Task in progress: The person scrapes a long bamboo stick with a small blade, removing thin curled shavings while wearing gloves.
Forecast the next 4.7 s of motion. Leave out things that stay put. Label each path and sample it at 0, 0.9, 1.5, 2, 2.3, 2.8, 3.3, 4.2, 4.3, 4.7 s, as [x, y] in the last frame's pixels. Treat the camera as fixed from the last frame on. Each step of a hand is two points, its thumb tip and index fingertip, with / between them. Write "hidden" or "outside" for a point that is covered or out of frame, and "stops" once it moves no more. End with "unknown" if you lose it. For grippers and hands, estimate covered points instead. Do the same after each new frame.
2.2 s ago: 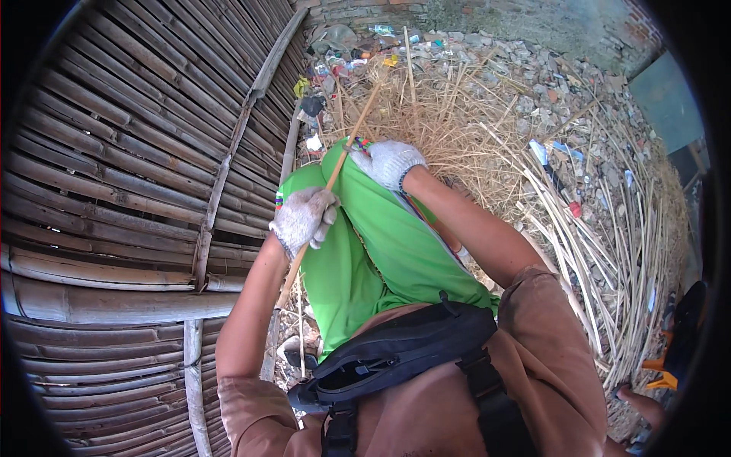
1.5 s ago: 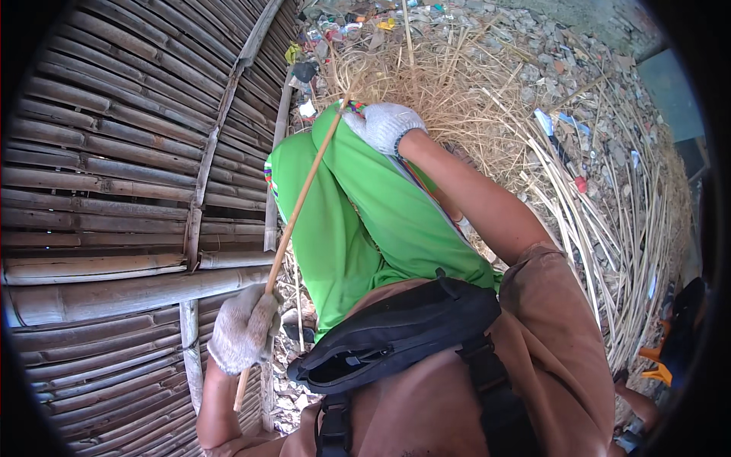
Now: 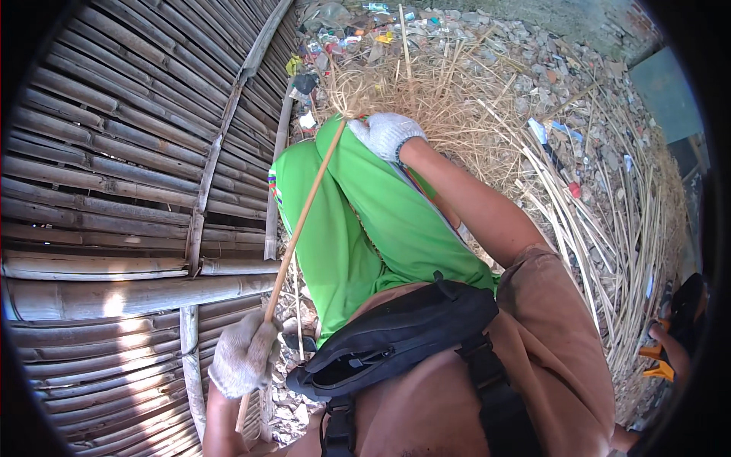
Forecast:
long thin bamboo stick: [292, 240] [315, 182] [291, 242] [315, 166] [309, 182] [278, 250] [292, 224] [303, 186] [294, 207] [285, 233]
left hand: [270, 320]/[280, 329] [303, 215]/[311, 228] [266, 321]/[275, 330] [311, 181]/[303, 185] [296, 218]/[291, 224] [253, 325]/[253, 319] [256, 290]/[277, 291] [282, 230]/[294, 231] [272, 256]/[282, 255] [260, 293]/[269, 286]

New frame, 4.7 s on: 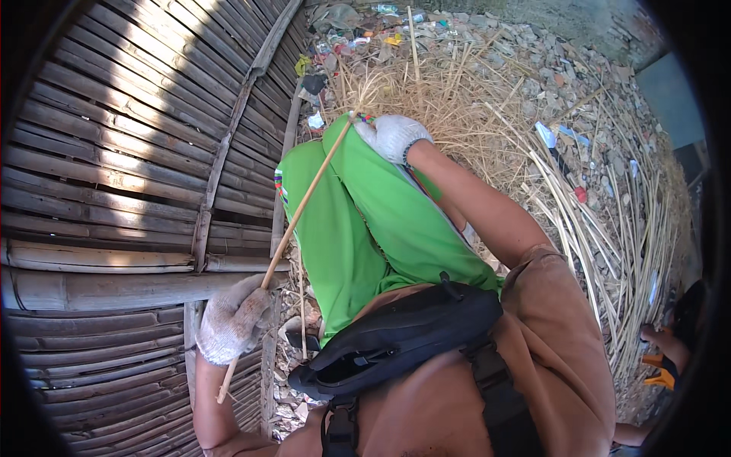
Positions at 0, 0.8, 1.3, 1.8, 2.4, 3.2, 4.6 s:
long thin bamboo stick: [289, 233] [314, 179] [276, 243] [321, 161] [295, 203] [323, 159] [292, 114]
left hand: [264, 292]/[273, 286] [301, 205]/[305, 205] [242, 317]/[251, 314] [311, 182]/[319, 190] [271, 252]/[281, 249] [319, 176]/[317, 175] [279, 213]/[299, 208]
right hand: [352, 123]/[376, 137] [352, 127]/[373, 140] [353, 123]/[375, 136] [349, 127]/[373, 138] [350, 125]/[373, 137] [351, 125]/[375, 136] [332, 5]/[343, 23]

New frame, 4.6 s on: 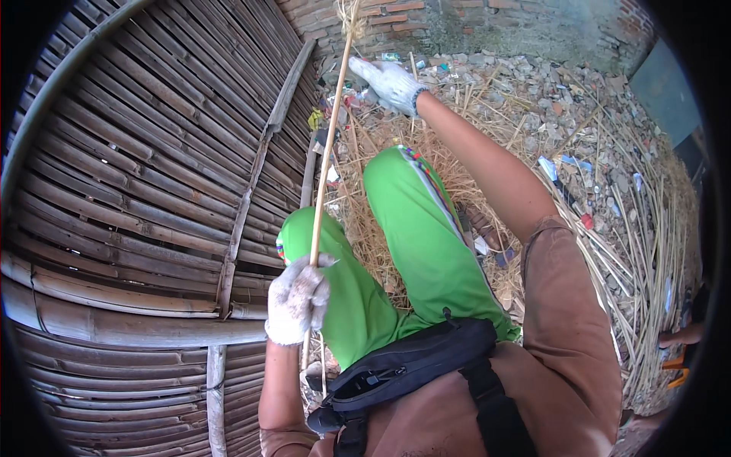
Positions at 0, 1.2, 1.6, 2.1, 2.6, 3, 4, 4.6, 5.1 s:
long thin bamboo stick: [323, 177] [394, 174] [378, 167] [380, 159] [384, 162] [409, 174] [378, 143] [354, 198] [359, 215]
red-handled utility knife: hidden [416, 88] [398, 88] [397, 97] [404, 95] [442, 74] [402, 78] [369, 157] [370, 172]
left hand: [312, 267]/[330, 262] [388, 211]/[391, 208] [368, 202]/[382, 202] [374, 198]/[379, 195] [373, 196]/[387, 200] [393, 219]/[404, 219] [372, 153]/[390, 151] [356, 210]/[369, 209] [355, 224]/[367, 227]
right hand: [354, 65]/[364, 82] [396, 96]/[402, 114] [376, 97]/[388, 114] [376, 104]/[388, 123] [385, 101]/[394, 119] [426, 78]/[429, 94] [382, 87]/[391, 102] [367, 159]/[383, 161] [363, 179]/[384, 177]

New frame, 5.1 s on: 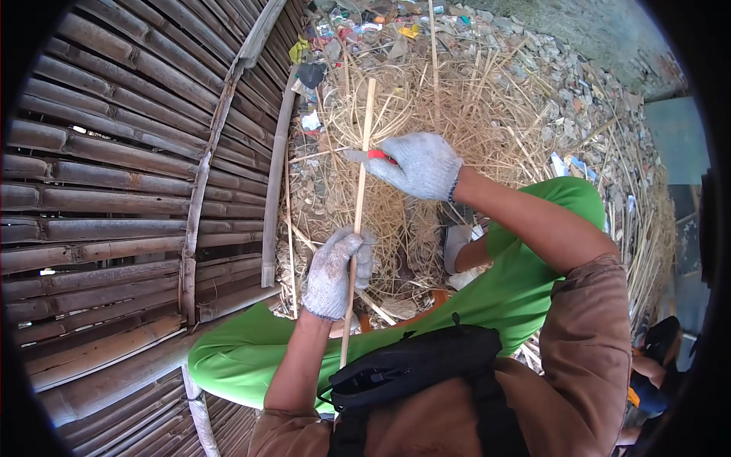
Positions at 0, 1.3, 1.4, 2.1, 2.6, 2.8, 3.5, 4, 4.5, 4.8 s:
long thin bamboo stick: [359, 217] [364, 226] [364, 225] [373, 227] [364, 241] [353, 220] [370, 223] [361, 222] [364, 224] [395, 245]
red-handled utility knife: [377, 155] [397, 129] [396, 130] [403, 137] [402, 133] [401, 131] [399, 124] [385, 150] [388, 146] [385, 155]
left hand: [355, 233]/[367, 233] [365, 235]/[379, 248] [365, 235]/[378, 248] [375, 240]/[384, 253] [360, 261]/[376, 270] [353, 241]/[369, 243] [377, 246]/[388, 252] [363, 242]/[374, 241] [360, 248]/[377, 255] [377, 274]/[393, 278]
right hand: [370, 168]/[393, 163] [388, 142]/[412, 136] [388, 141]/[411, 135] [391, 148]/[414, 140] [515, 22]/[520, 32] [448, 80]/[459, 86] [397, 121]/[425, 123] [383, 161]/[406, 154] [383, 162]/[400, 145] [511, 11]/[517, 29]

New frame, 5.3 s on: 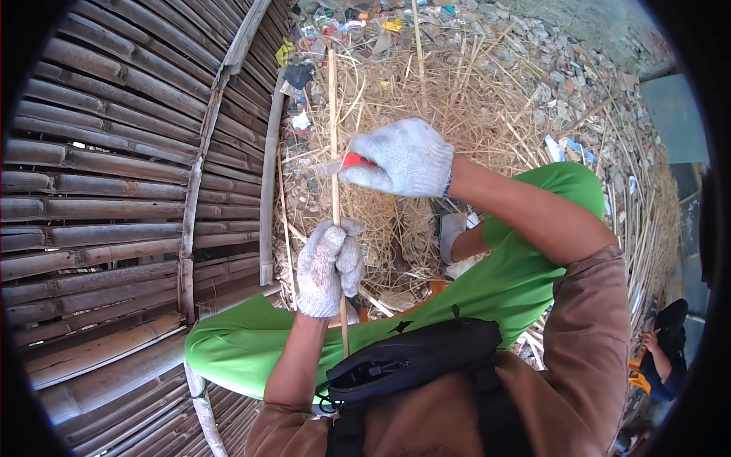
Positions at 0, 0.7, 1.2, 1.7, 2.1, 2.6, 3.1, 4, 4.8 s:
long thin bamboo stick: [336, 206] [341, 218] [336, 212] [325, 214] [332, 213] [342, 216] [339, 222] [326, 168] [365, 241]
red-handled utility knife: [352, 161] [352, 155] [353, 151] [394, 74] [349, 153] [369, 95] [359, 115] [370, 43] [424, 158]
left hand: [334, 229]/[353, 231] [344, 249]/[360, 241] [342, 237]/[353, 232] [329, 237]/[343, 232] [329, 241]/[351, 237] [331, 238]/[355, 242] [331, 243]/[352, 249] [336, 183]/[350, 174] [365, 247]/[378, 259]
right hand: [346, 173]/[371, 156] [449, 9]/[460, 23] [348, 169]/[374, 153] [384, 88]/[404, 89] [346, 172]/[366, 153] [357, 109]/[389, 99] [351, 126]/[384, 119] [340, 65]/[366, 110] [429, 165]/[437, 158]

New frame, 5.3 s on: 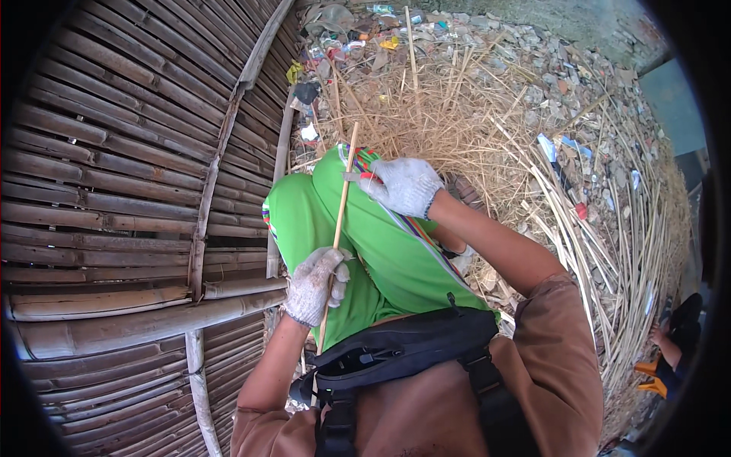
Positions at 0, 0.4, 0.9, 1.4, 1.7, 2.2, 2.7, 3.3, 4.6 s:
long thin bamboo stick: [337, 238] [334, 240] [309, 283] [331, 239] [324, 266] [329, 274] [330, 251] [323, 284] [327, 272]
red-handled utility knife: [368, 177] [361, 170] [368, 162] [362, 171] [360, 171] [362, 171] [363, 171] [364, 169] [358, 176]
left hand: [336, 250]/[347, 257] [333, 250]/[344, 259] [311, 302]/[324, 309] [333, 241]/[344, 251] [325, 272]/[336, 283] [328, 285]/[341, 294] [328, 255]/[341, 266] [320, 297]/[333, 308] [325, 281]/[337, 293]
right hand: [361, 182]/[386, 180] [347, 175]/[382, 180] [361, 169]/[383, 173] [349, 175]/[379, 180] [346, 173]/[378, 180] [365, 154]/[381, 170] [354, 179]/[379, 178] [348, 176]/[379, 182] [347, 179]/[377, 186]

